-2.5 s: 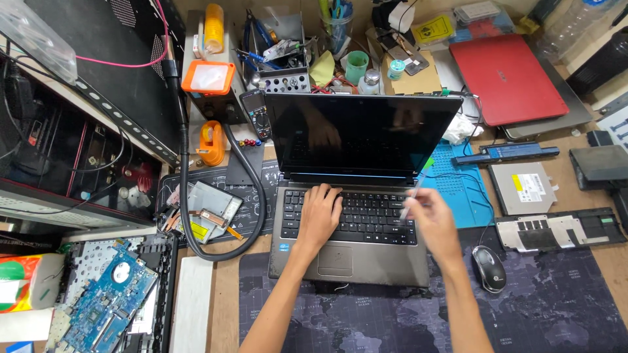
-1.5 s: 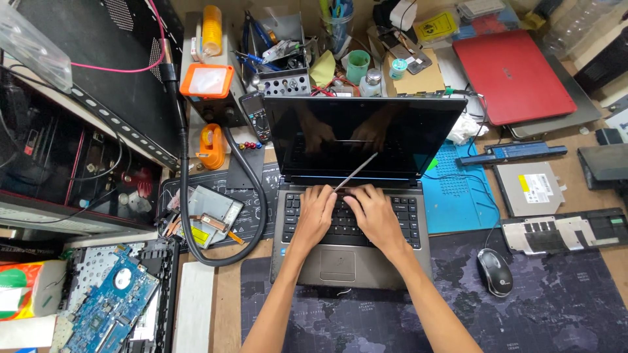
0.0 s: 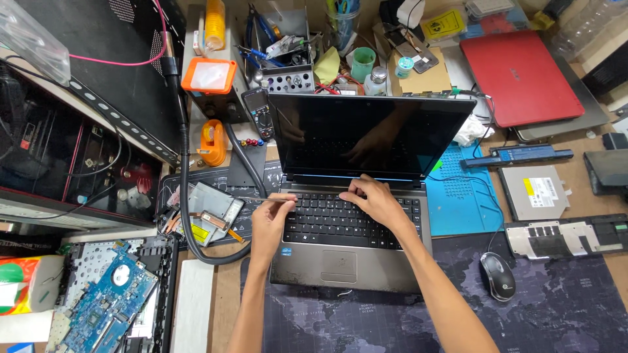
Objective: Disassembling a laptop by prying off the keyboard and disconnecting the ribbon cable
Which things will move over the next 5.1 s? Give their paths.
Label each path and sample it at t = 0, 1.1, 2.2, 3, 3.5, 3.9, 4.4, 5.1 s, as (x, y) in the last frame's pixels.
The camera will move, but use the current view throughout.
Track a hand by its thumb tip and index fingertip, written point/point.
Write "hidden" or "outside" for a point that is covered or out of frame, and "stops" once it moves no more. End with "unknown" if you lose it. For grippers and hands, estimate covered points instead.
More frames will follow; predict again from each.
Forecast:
thin metal pry tool: (279, 200) (275, 198) (271, 199) (275, 210) (275, 209) (276, 189) (275, 197) (265, 166)
left hand: (292, 200)/(298, 197) (283, 195)/(288, 196) (284, 195)/(288, 196) (286, 199)/(294, 199) (284, 200)/(294, 199) (285, 191)/(291, 196) (285, 199)/(294, 200) (286, 183)/(289, 183)

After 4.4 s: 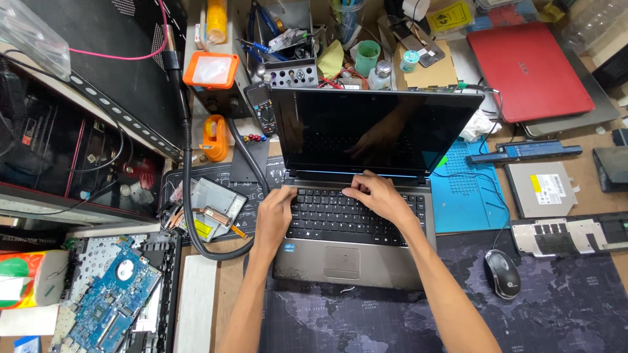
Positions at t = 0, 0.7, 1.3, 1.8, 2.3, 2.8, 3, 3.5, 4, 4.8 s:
thin metal pry tool: (279, 193) (269, 161) (265, 161) (254, 166) (256, 179) (251, 181) (253, 184) (281, 210) stops
left hand: (288, 195)/(297, 196) (290, 178)/(292, 179) (290, 178)/(289, 177) (284, 176)/(282, 173) (274, 182)/(276, 180) (260, 180)/(268, 171) (261, 179)/(271, 169) (287, 199)/(290, 180) stops

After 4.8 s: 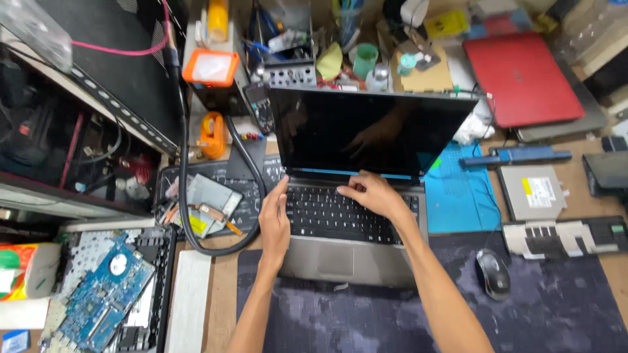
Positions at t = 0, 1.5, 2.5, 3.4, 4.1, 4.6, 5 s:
thin metal pry tool: (278, 209) (274, 211) (268, 209) hidden (390, 213) (391, 206) (393, 208)
black laptop keyboard with silver back: (351, 216) (352, 216) (353, 213) (351, 254) (350, 253) (349, 257) (348, 259)
left hand: (283, 194)/(288, 176) (279, 196)/(283, 176) (269, 196)/(279, 179) (307, 223)/(313, 199) (357, 241)/(350, 209) (354, 248)/(354, 226) (354, 250)/(353, 230)
right hand: (339, 192)/(350, 194) (343, 192)/(353, 198) (345, 205)/(358, 207) (342, 279)/(347, 256) (415, 218)/(402, 213) (407, 206)/(393, 202) (413, 206)/(396, 203)

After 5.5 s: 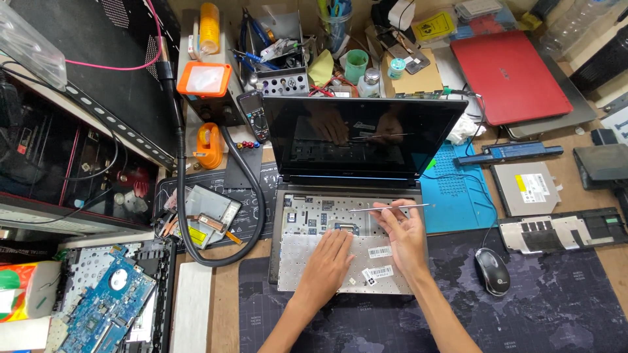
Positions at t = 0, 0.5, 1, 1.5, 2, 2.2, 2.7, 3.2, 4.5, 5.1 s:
thin metal pry tool: (390, 207) (391, 211) (391, 212) (376, 228) (361, 261) (361, 265) (363, 260) (356, 263) (352, 268) (356, 265)
left hand: (354, 257)/(353, 236) (352, 257)/(353, 237) (353, 258)/(354, 237) (354, 259)/(353, 236) (349, 255)/(352, 237) (347, 254)/(352, 239) (346, 255)/(351, 240) (341, 256)/(348, 238) (340, 255)/(348, 237) (336, 258)/(347, 238)
right hand: (385, 212)/(391, 207) (381, 214)/(380, 210) (381, 215)/(380, 212) (371, 229)/(369, 224) (368, 255)/(354, 254) (365, 259)/(354, 258) (369, 251)/(356, 249) (356, 260)/(352, 256) stops

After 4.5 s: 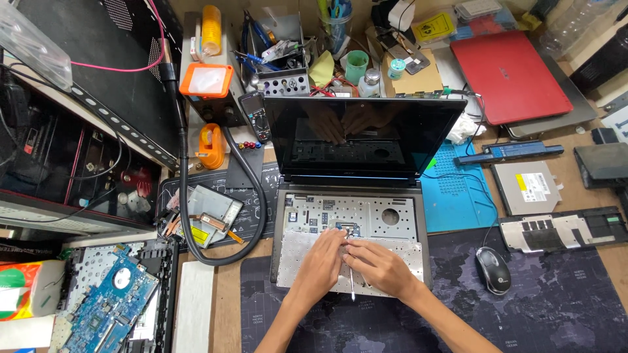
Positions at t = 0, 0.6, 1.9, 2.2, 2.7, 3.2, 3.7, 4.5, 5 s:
thin metal pry tool: (350, 265) (355, 262) (352, 265) (350, 264) (348, 267) (362, 260) stops
right hand: (349, 261)/(346, 258) (353, 259)/(348, 255) (351, 260)/(347, 255) (349, 261)/(346, 257) (350, 259)/(345, 257) (362, 255)/(355, 252) stops

